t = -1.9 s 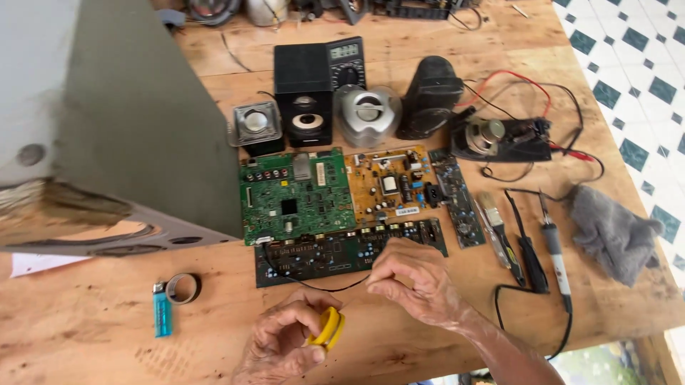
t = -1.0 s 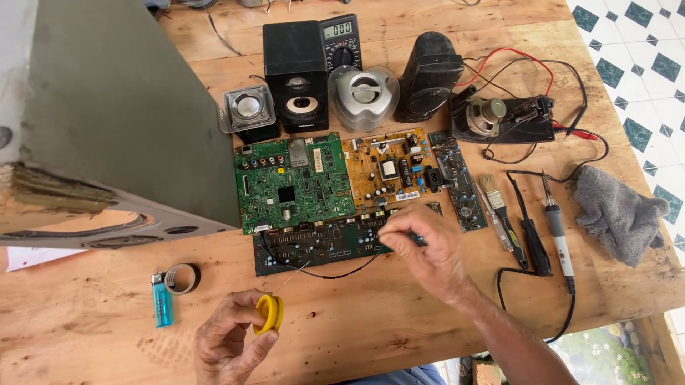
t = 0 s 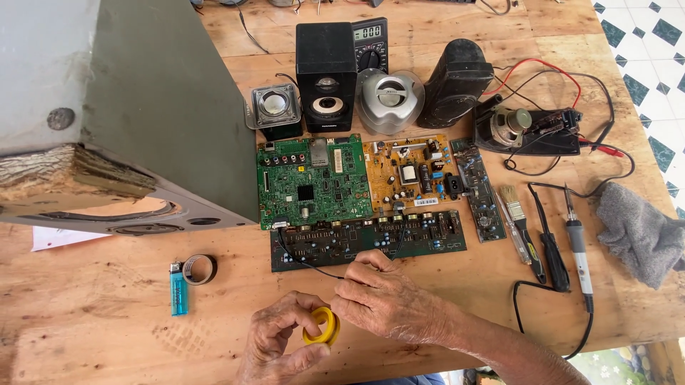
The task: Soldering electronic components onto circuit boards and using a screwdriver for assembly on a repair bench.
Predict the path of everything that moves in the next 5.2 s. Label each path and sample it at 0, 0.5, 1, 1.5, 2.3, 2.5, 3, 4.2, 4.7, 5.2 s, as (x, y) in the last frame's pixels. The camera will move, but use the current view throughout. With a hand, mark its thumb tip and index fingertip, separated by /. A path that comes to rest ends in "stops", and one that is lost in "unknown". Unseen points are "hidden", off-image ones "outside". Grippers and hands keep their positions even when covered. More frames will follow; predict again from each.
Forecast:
yellow solder wire spool: (320, 327) (325, 314) (321, 280) (326, 181) (340, 134) (341, 137) (336, 132) (347, 146) (355, 144) (353, 140)
left hand: (329, 345)/(318, 339) (336, 326)/(321, 307) (336, 295)/(317, 280) (338, 189)/(322, 185) (348, 138)/(340, 128) (350, 143)/(341, 132) (349, 137)/(338, 127) (357, 153)/(345, 143) (358, 148)/(352, 139) (352, 145)/(349, 133)
right hand: (336, 290)/(339, 300) (330, 301)/(329, 298) (336, 260)/(341, 255) (350, 172)/(355, 172) (371, 121)/(372, 119) (373, 118)/(377, 118) (353, 142)/(355, 141) (372, 140)/(385, 142) (360, 150)/(362, 133) (371, 140)/(373, 132)

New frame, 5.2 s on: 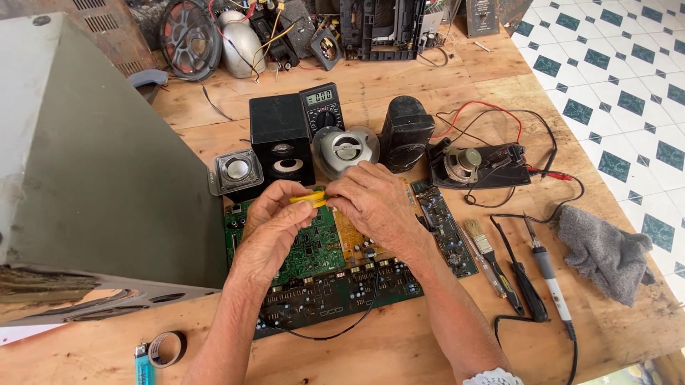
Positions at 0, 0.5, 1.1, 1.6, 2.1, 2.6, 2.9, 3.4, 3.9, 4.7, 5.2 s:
yellow solder wire spool: (309, 200) (311, 199) (308, 199) (305, 196) (295, 215) (301, 226) (301, 223) (290, 224) (291, 224) (291, 223) (298, 220)
grey and white soldering iron: (550, 278) (550, 278) (550, 278) (550, 278) (550, 278) (550, 278) (557, 281) (578, 232) (511, 179) (380, 179) (369, 200)
left hand: (309, 205)/(307, 192) (312, 207)/(306, 191) (312, 203)/(304, 190) (306, 205)/(300, 193) (302, 225)/(287, 214) (306, 233)/(297, 230) (306, 232)/(297, 228) (301, 231)/(289, 228) (301, 231)/(289, 228) (301, 230)/(287, 227) (307, 228)/(295, 225)
right hand: (327, 198)/(327, 191) (326, 187)/(332, 195) (311, 206)/(312, 188) (324, 193)/(326, 187) (356, 177)/(363, 180) (511, 219)/(529, 222) (540, 270)/(559, 260) (576, 234)/(589, 217) (502, 178)/(507, 164) (359, 180)/(365, 171) (353, 200)/(355, 194)

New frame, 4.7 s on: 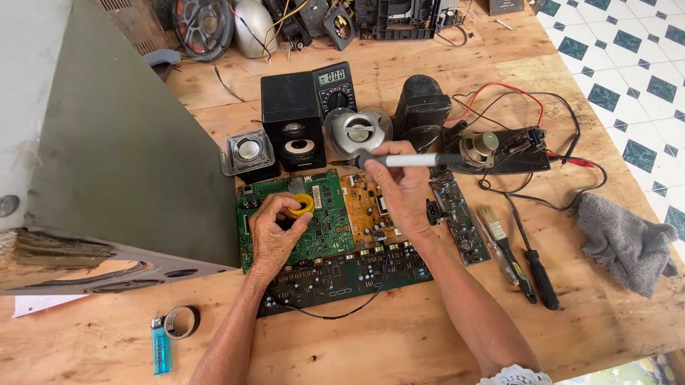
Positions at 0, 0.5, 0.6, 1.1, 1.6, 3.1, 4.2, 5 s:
grey and white soldering iron: (390, 160) (378, 183) (377, 184) (377, 183) (377, 183) (372, 186) stops
left hand: (309, 212)/(296, 209) (316, 211)/(304, 207) (317, 210)/(305, 206) (318, 211)/(307, 205) (321, 209)/(309, 203) (317, 206)/(305, 202) stops
right hand: (368, 161)/(375, 153) (362, 182)/(364, 177) (363, 185)/(365, 178) (363, 184)/(364, 177) (361, 185)/(364, 176) (360, 186)/(361, 178) stops

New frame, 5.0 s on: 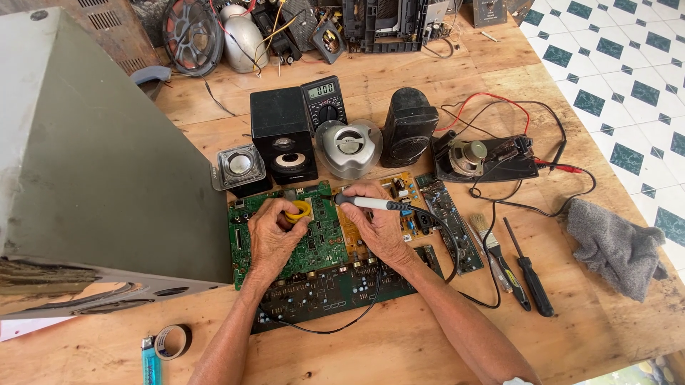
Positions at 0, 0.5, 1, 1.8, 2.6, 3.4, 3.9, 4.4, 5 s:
yellow solder wire spool: (298, 211) (298, 211) (295, 212) (293, 211) (293, 212) (349, 220) (317, 246) (320, 257) (323, 256)
grey and white soldering iron: (359, 201) (356, 202) (355, 202) (353, 203) (371, 191) (482, 200) (421, 226) (393, 234) (393, 236)
left hand: (306, 218)/(294, 214) (307, 218)/(294, 213) (305, 218)/(294, 214) (304, 218)/(292, 213) (304, 220)/(287, 209) (358, 231)/(347, 211) (326, 258)/(317, 239) (327, 270)/(318, 250) (328, 268)/(320, 249)
right hand: (346, 199)/(346, 192) (346, 199)/(346, 192) (343, 199)/(344, 197) (338, 208)/(340, 195) (354, 195)/(355, 180) (470, 193)/(461, 190) (408, 229)/(406, 219) (377, 239)/(379, 224) (378, 240)/(379, 226)

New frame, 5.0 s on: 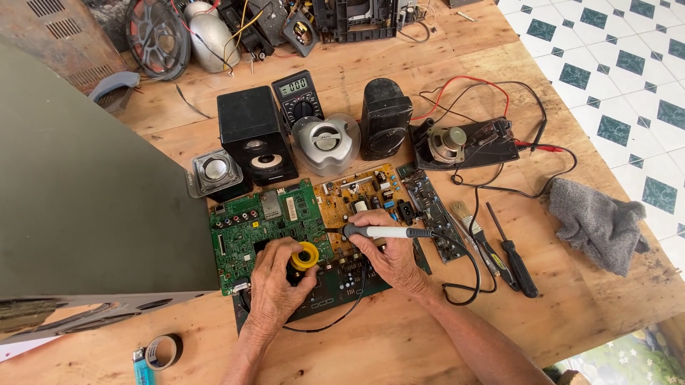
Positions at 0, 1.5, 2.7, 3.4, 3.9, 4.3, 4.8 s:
grey and white soldering iron: (370, 231) (364, 234) (350, 226) (348, 228) (344, 230) stops
right hand: (355, 237)/(356, 222) (350, 240)/(352, 224) (335, 232)/(338, 220) (333, 236)/(336, 221) (330, 238)/(332, 222) stops

